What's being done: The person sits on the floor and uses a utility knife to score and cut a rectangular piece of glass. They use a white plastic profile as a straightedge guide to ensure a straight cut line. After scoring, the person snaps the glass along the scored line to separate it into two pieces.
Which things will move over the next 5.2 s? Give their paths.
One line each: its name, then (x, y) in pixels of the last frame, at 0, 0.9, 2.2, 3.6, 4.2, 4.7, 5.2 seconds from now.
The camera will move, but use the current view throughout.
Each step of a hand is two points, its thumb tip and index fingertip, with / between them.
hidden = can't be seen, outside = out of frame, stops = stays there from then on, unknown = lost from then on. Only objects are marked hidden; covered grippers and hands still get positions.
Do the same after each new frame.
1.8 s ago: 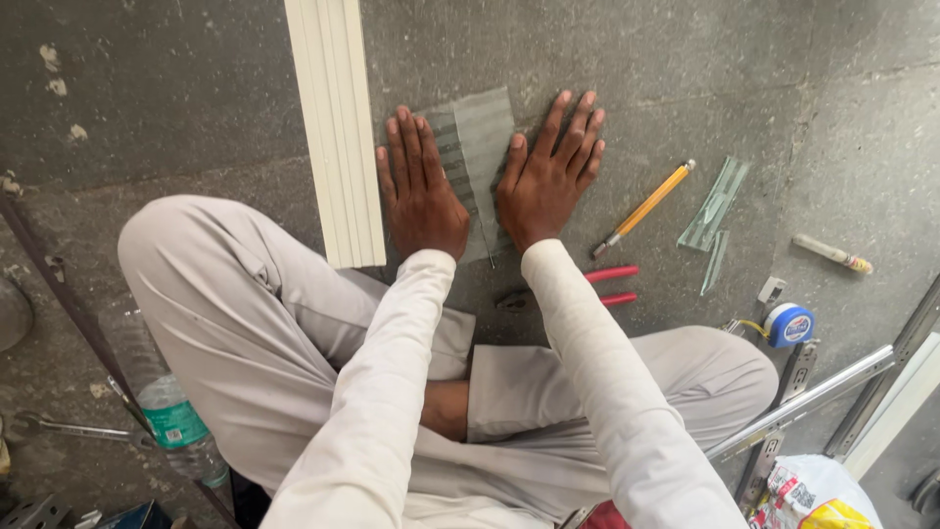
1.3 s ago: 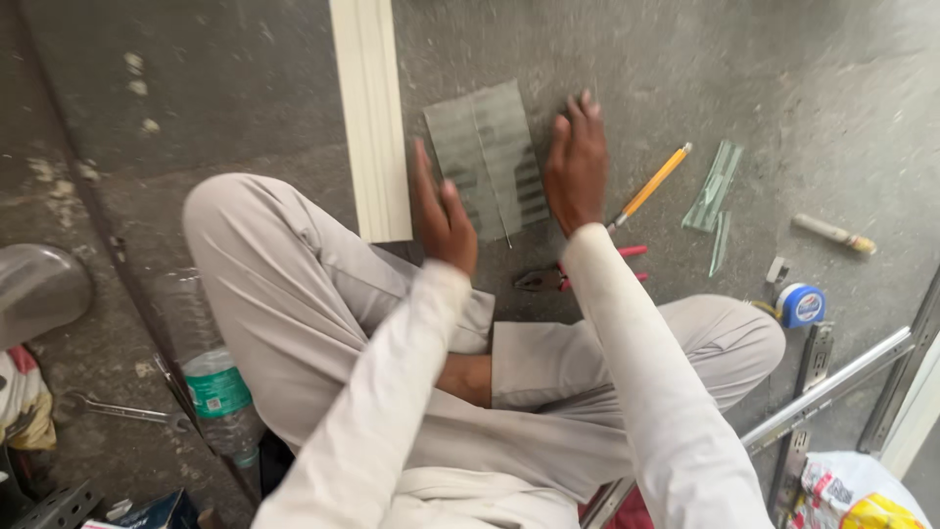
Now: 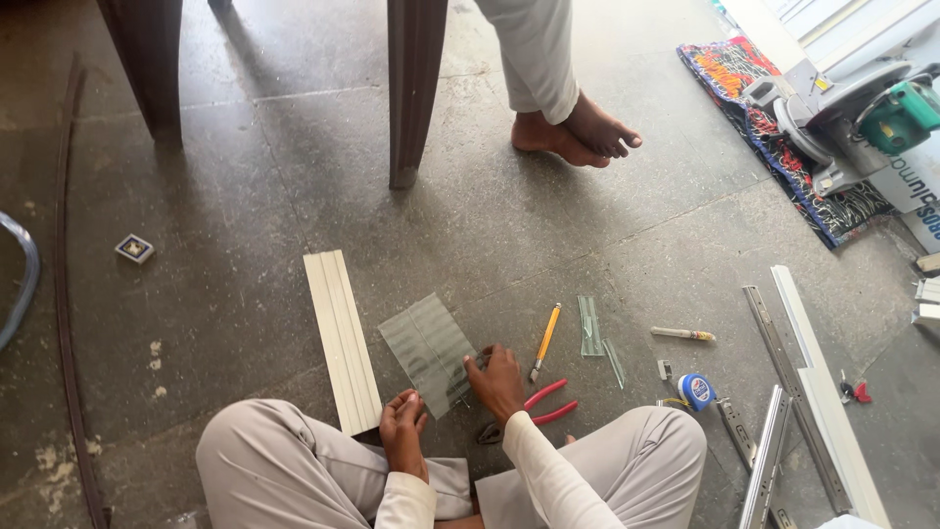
ribbed glass strip: (416, 364) (416, 362) (391, 347) (442, 374) (442, 366) stops
ribbed glass strip: (449, 347) (449, 344) (450, 342) (517, 315) stops
left hand: (412, 396)/(412, 392) (422, 393)/(411, 381) (384, 385)/(380, 371) (414, 386)/(392, 376) (393, 378)/(382, 366) (387, 388)/(369, 369) (390, 388)/(375, 368)
right hand: (466, 356)/(487, 352) (494, 361)/(503, 356) (449, 393)/(483, 355) (551, 382)/(546, 376) (515, 394)/(520, 388) (510, 340)/(538, 324) (495, 345)/(533, 306)

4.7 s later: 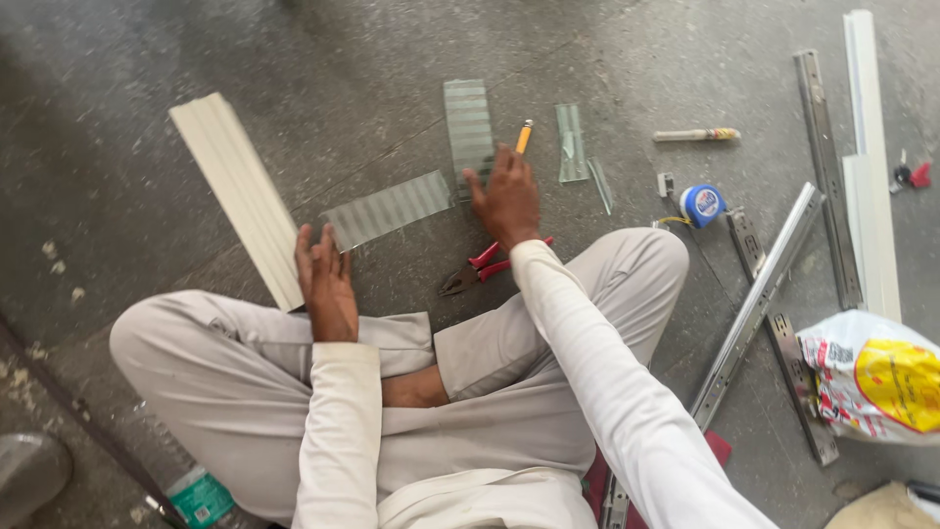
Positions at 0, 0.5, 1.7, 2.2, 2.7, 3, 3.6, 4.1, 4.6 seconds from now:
ribbed glass strip: (470, 137) (471, 137) (426, 187) (432, 194) (432, 194) (432, 194) (432, 194) (429, 192) (419, 199)
left hand: (316, 251)/(305, 229) (319, 250)/(309, 227) (359, 285)/(344, 256) (352, 279)/(328, 255) (350, 280)/(331, 249) (335, 295)/(328, 263) (383, 299)/(370, 264) (382, 283)/(372, 249) (406, 249)/(405, 210)
right hand: (467, 170)/(501, 144) (455, 178)/(495, 121) (428, 225)/(474, 174) (488, 197)/(491, 199) (522, 180)/(511, 186) (506, 180)/(504, 182) (429, 249)/(468, 187) (428, 257)/(470, 193) (418, 263)/(455, 196)

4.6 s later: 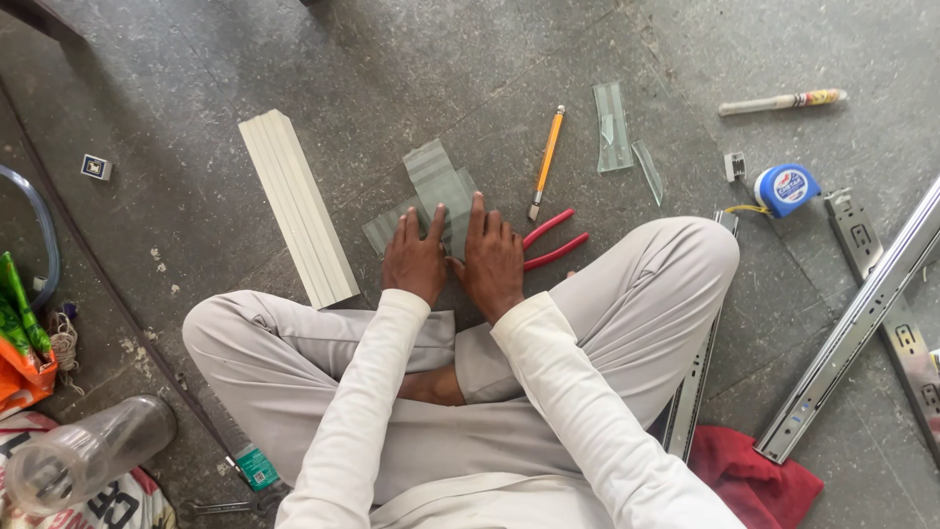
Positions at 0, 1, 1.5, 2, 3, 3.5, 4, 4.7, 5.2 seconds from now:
yellow-handled glass cutter: (548, 160) (548, 160) (548, 160) (548, 160) (542, 136) (491, 172) (510, 185) (497, 186) (492, 191)
left hand: (441, 247)/(439, 208) (446, 235)/(435, 190) (469, 242)/(445, 184) stops
right hand: (450, 261)/(481, 193) (490, 236)/(530, 188) (538, 253)/(524, 236) (530, 253)/(519, 238) (531, 155)/(535, 162) (478, 179)/(471, 161) (495, 181)/(491, 168) (484, 189)/(478, 173) (479, 192)/(479, 174)

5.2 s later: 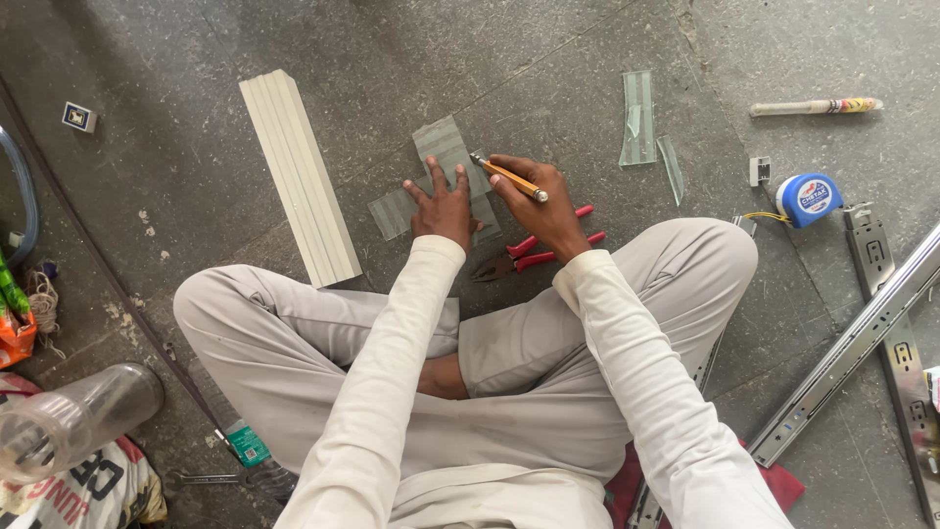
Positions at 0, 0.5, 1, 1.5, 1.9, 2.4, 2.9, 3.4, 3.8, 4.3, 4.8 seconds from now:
left hand: (477, 228)/(461, 164) (478, 227)/(461, 163) (450, 227)/(434, 225) (443, 252)/(431, 256) (430, 247)/(412, 237) (468, 226)/(455, 169) (467, 225)/(457, 169) (467, 224)/(457, 168) (466, 224)/(458, 168) (468, 224)/(459, 169) (460, 213)/(461, 172)
right hand: (494, 177)/(495, 157) (486, 178)/(490, 161) (500, 159)/(497, 149) (505, 157)/(501, 150) (505, 157)/(500, 151) (506, 162)/(503, 154) (492, 173)/(495, 158) (492, 173)/(495, 159) (491, 177)/(493, 161) (487, 180)/(484, 162) (484, 169)/(484, 157)

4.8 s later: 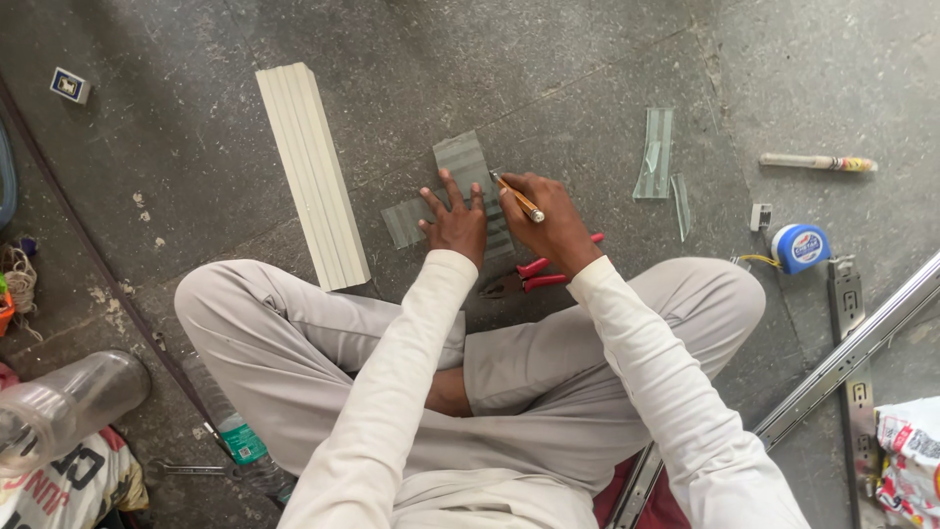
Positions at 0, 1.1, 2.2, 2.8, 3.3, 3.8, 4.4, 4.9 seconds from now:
yellow-handled glass cutter: (519, 197) (522, 191) (528, 228) (575, 232) (575, 229) (569, 230) (527, 205) (522, 206)
right hand: (505, 193)/(505, 178) (507, 178)/(502, 171) (514, 221)/(511, 213) (570, 229)/(552, 211) (575, 221)/(553, 203) (565, 222)/(545, 204) (521, 196)/(508, 182) (512, 197)/(504, 182)

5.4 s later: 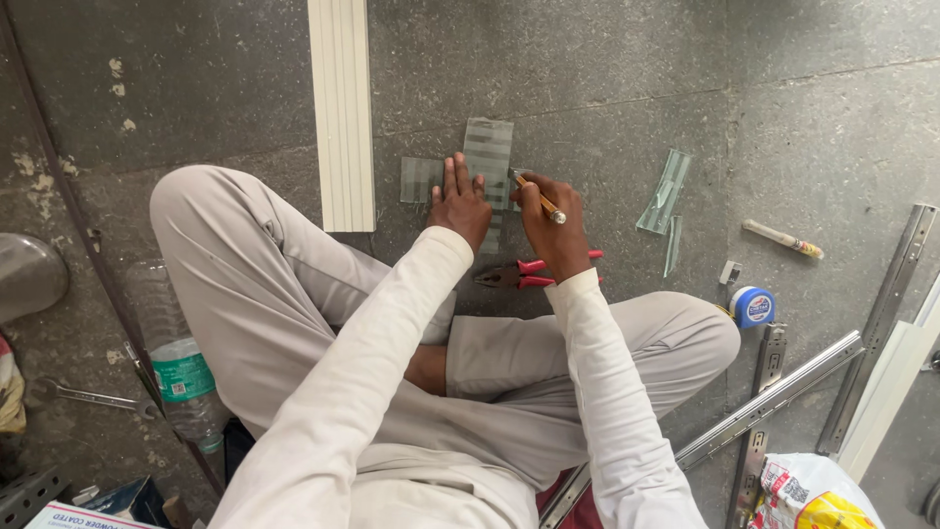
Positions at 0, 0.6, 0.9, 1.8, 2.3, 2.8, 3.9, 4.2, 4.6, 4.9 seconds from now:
yellow-handled glass cutter: (538, 197) (549, 185) (540, 188) (553, 265) (548, 263) (547, 264) (532, 219) (530, 195) stops
left hand: (470, 210)/(479, 171) (473, 216)/(479, 179) (474, 216)/(479, 180) (451, 200)/(478, 157) (462, 216)/(470, 162) (459, 216)/(465, 164) (447, 209)/(464, 163) (453, 207)/(463, 164) (459, 206)/(465, 168) (460, 218)/(462, 208)
right hand: (533, 184)/(518, 177) (536, 173)/(520, 172) (530, 178)/(518, 179) (551, 258)/(546, 233) (549, 254)/(541, 231) (546, 254)/(538, 232) (530, 208)/(518, 192) (525, 184)/(511, 170) stops

